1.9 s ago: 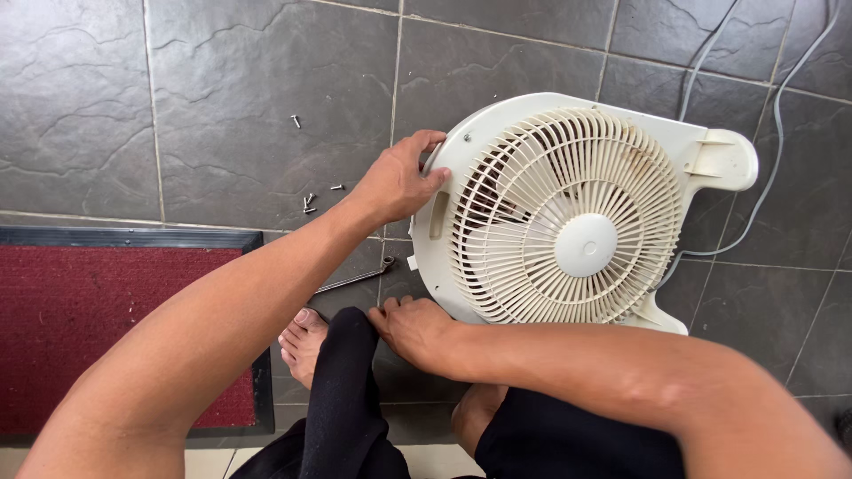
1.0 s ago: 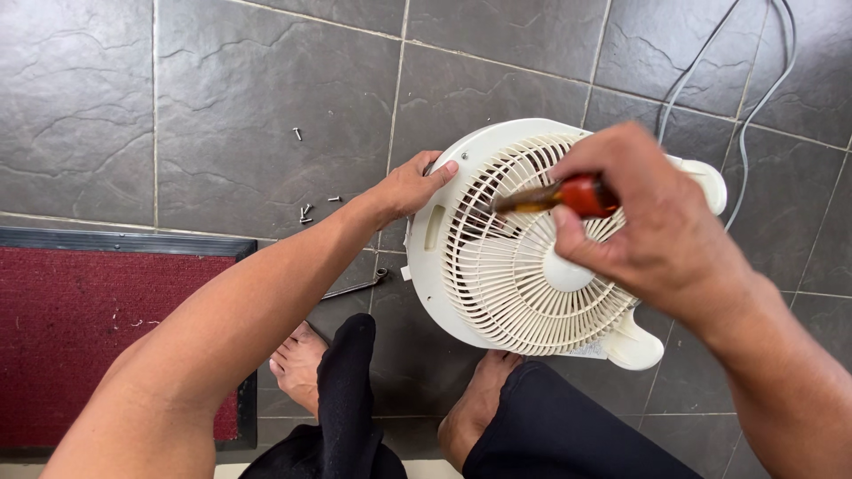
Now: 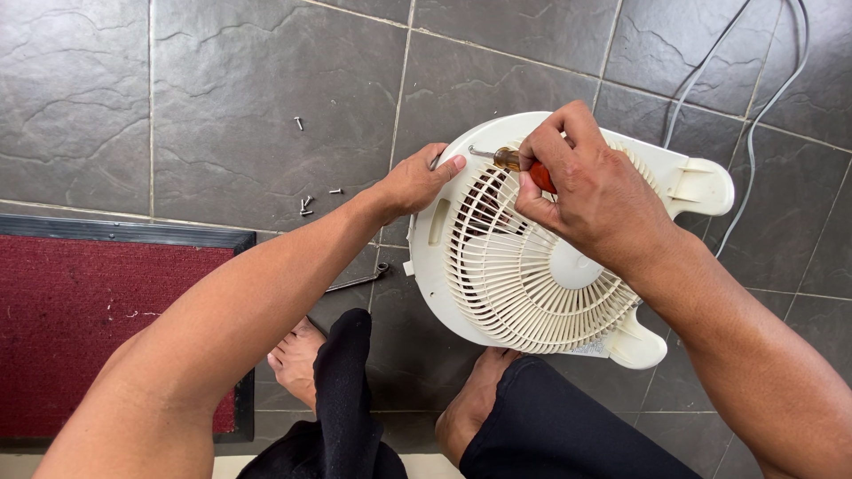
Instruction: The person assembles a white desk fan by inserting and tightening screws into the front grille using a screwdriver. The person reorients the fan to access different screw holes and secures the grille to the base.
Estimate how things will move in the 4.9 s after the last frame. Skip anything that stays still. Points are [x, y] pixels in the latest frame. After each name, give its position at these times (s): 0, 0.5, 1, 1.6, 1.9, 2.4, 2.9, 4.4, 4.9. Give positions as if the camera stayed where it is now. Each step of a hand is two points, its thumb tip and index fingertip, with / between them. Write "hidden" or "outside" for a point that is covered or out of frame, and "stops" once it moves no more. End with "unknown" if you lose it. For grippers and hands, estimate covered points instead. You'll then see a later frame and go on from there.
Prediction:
red and amber handled screwdriver: [516, 161] [516, 158] [526, 156] [521, 151] [508, 150] [514, 151] [519, 152] [520, 150] [499, 148]
right hand: [520, 183]/[536, 163] [521, 180]/[536, 159] [540, 164]/[552, 144] [534, 162]/[545, 139] [507, 185]/[517, 149] [525, 173]/[520, 149] [521, 150]/[557, 134] [515, 173]/[552, 146] [536, 168]/[545, 152]

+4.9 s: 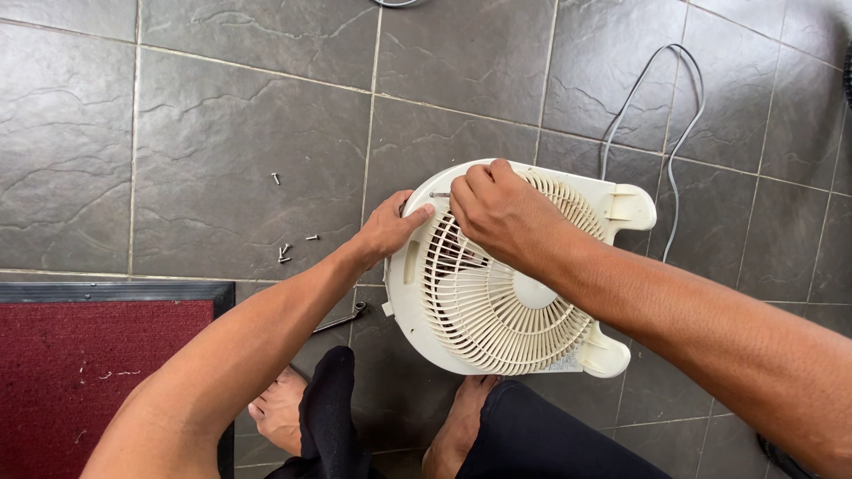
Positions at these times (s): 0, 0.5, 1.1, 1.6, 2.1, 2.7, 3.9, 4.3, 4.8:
red and amber handled screwdriver: [449, 196] [458, 195] [456, 197] [465, 201] [441, 195] [463, 172] [445, 183] [446, 181] [455, 196]
right hand: [482, 210]/[487, 196] [486, 210]/[494, 194] [491, 211]/[490, 199] [461, 195]/[491, 206] [440, 197]/[470, 189] [471, 183]/[469, 142] [441, 186]/[465, 162] [474, 186]/[458, 168] [499, 208]/[479, 197]

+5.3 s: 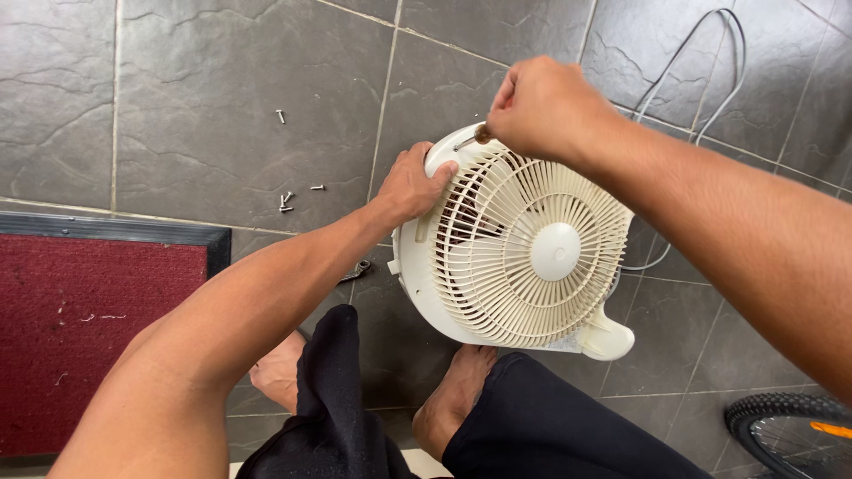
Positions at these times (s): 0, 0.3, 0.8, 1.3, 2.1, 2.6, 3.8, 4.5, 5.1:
red and amber handled screwdriver: [483, 134] [486, 146] [489, 153] [499, 149] [488, 150] [481, 136] [499, 147] [469, 147] [489, 148]
right hand: [492, 128]/[507, 127] [511, 154]/[479, 131] [534, 177]/[511, 162] [514, 142]/[521, 145] [523, 172]/[498, 152] [483, 139]/[507, 117] [508, 149]/[519, 141] [511, 158]/[511, 150] [496, 152]/[514, 151]

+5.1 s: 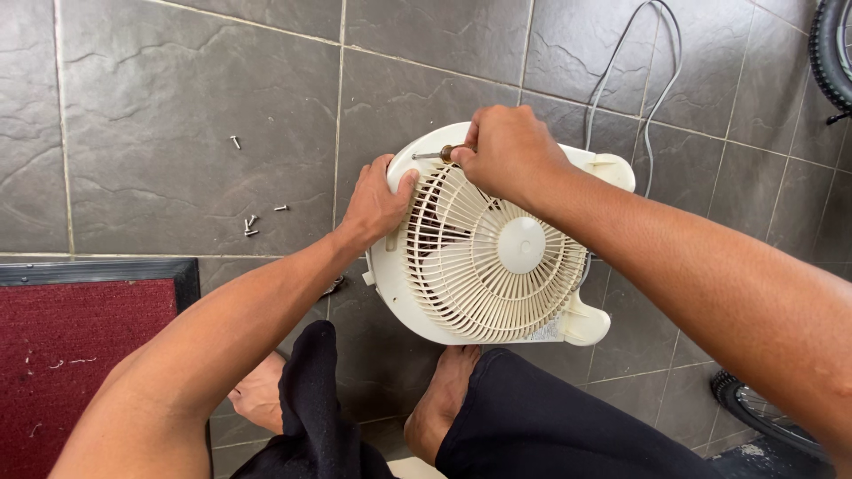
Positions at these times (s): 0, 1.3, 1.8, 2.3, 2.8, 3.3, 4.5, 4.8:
white desk fan: [494, 236] [583, 244] [508, 226] [489, 220] [478, 218] [477, 224] stops
red and amber handled screwdriver: [450, 154] [388, 315] [410, 300] [387, 301] [384, 291] [380, 284] [396, 283] [378, 271]
small silver screw: [414, 156] [433, 277] [444, 295] [421, 292] [415, 284] [413, 278] [406, 280] [399, 278]
left hand: [415, 173]/[394, 160] [389, 272]/[401, 285] [402, 316]/[391, 298] [392, 300]/[376, 294] [379, 290]/[372, 303] [381, 283]/[369, 302] [389, 289]/[376, 310] [371, 260]/[377, 270]
right hand: [457, 158]/[475, 154] [397, 354]/[410, 298] [442, 323]/[407, 298] [413, 314]/[400, 296] [396, 304]/[383, 296] [397, 297]/[373, 305] [391, 300]/[368, 311] [392, 301]/[369, 311]

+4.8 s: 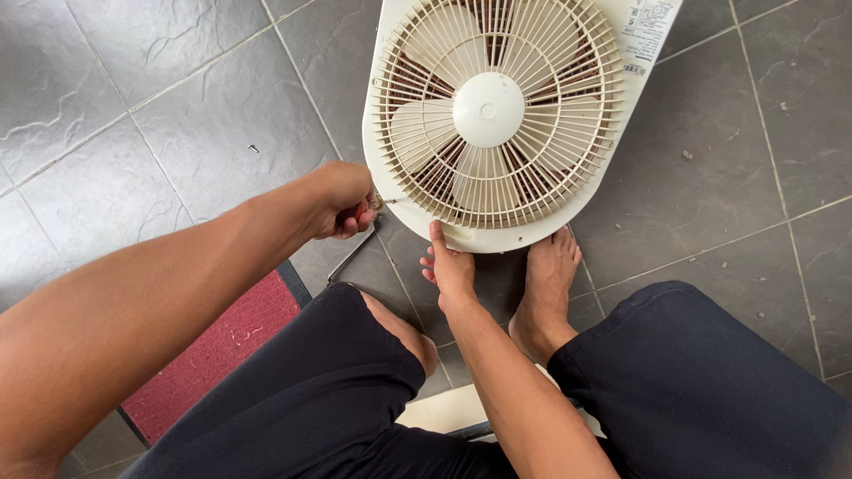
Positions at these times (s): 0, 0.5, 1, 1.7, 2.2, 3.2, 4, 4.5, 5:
white desk fan: [498, 109] [496, 112] [495, 114] [491, 115] [494, 118] [499, 111] [498, 114] [495, 113] [512, 98]
red and amber handled screwdriver: [374, 202] [375, 216] [384, 216] [374, 227] [376, 218] [388, 204] [353, 240] [334, 226] [347, 215]
small silver screw: [395, 201] [396, 202] [396, 207] [394, 214] [397, 210] [397, 203] hidden hidden [341, 78]
left hand: [364, 194]/[371, 201] [369, 215]/[369, 231] [371, 257]/[364, 256] [364, 252]/[356, 243] [378, 217]/[380, 224] [379, 235]/[369, 222] [372, 226]/[367, 239] [355, 260]/[362, 244] [335, 229]/[340, 211]
right hand: [434, 224]/[433, 238] [434, 224]/[433, 238] [434, 226]/[433, 241] [432, 228]/[431, 242] [433, 226]/[431, 242] [433, 225]/[431, 239] [431, 225]/[431, 240] [430, 226]/[428, 241] [411, 204]/[398, 222]

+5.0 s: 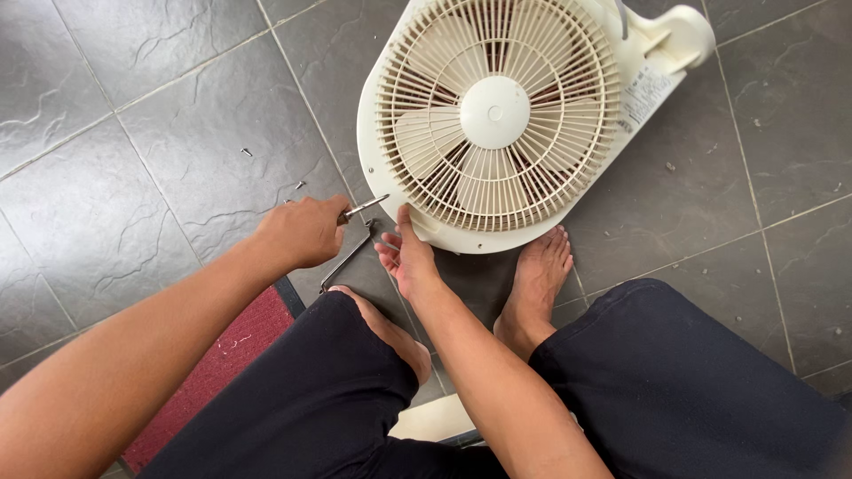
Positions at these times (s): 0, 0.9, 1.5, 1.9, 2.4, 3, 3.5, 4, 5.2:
white desk fan: [501, 109] [514, 100] [483, 115] [483, 115] [483, 115] [483, 115] [483, 115] [483, 115] [495, 111]
red and amber handled screwdriver: [345, 217] [295, 175] [369, 224] [380, 217] [379, 213] [384, 211] [385, 210] [366, 240] [383, 230]
small silver screw: [300, 185] hidden hidden hidden [398, 223] [401, 222] [402, 216] [414, 211] [406, 210]
left hand: [333, 230]/[338, 214] [305, 184]/[291, 171] [390, 232]/[383, 226] [396, 222]/[393, 216] [395, 220]/[391, 217] [396, 218]/[389, 218] [398, 220]/[388, 212] [372, 237]/[376, 220] [382, 230]/[386, 241]
right hand: [406, 209]/[394, 228] [410, 217]/[403, 216] [388, 237]/[395, 222] [403, 233]/[408, 222] [399, 233]/[404, 215] [401, 235]/[409, 219] [404, 232]/[410, 216] [409, 235]/[404, 232] [429, 216]/[439, 229]

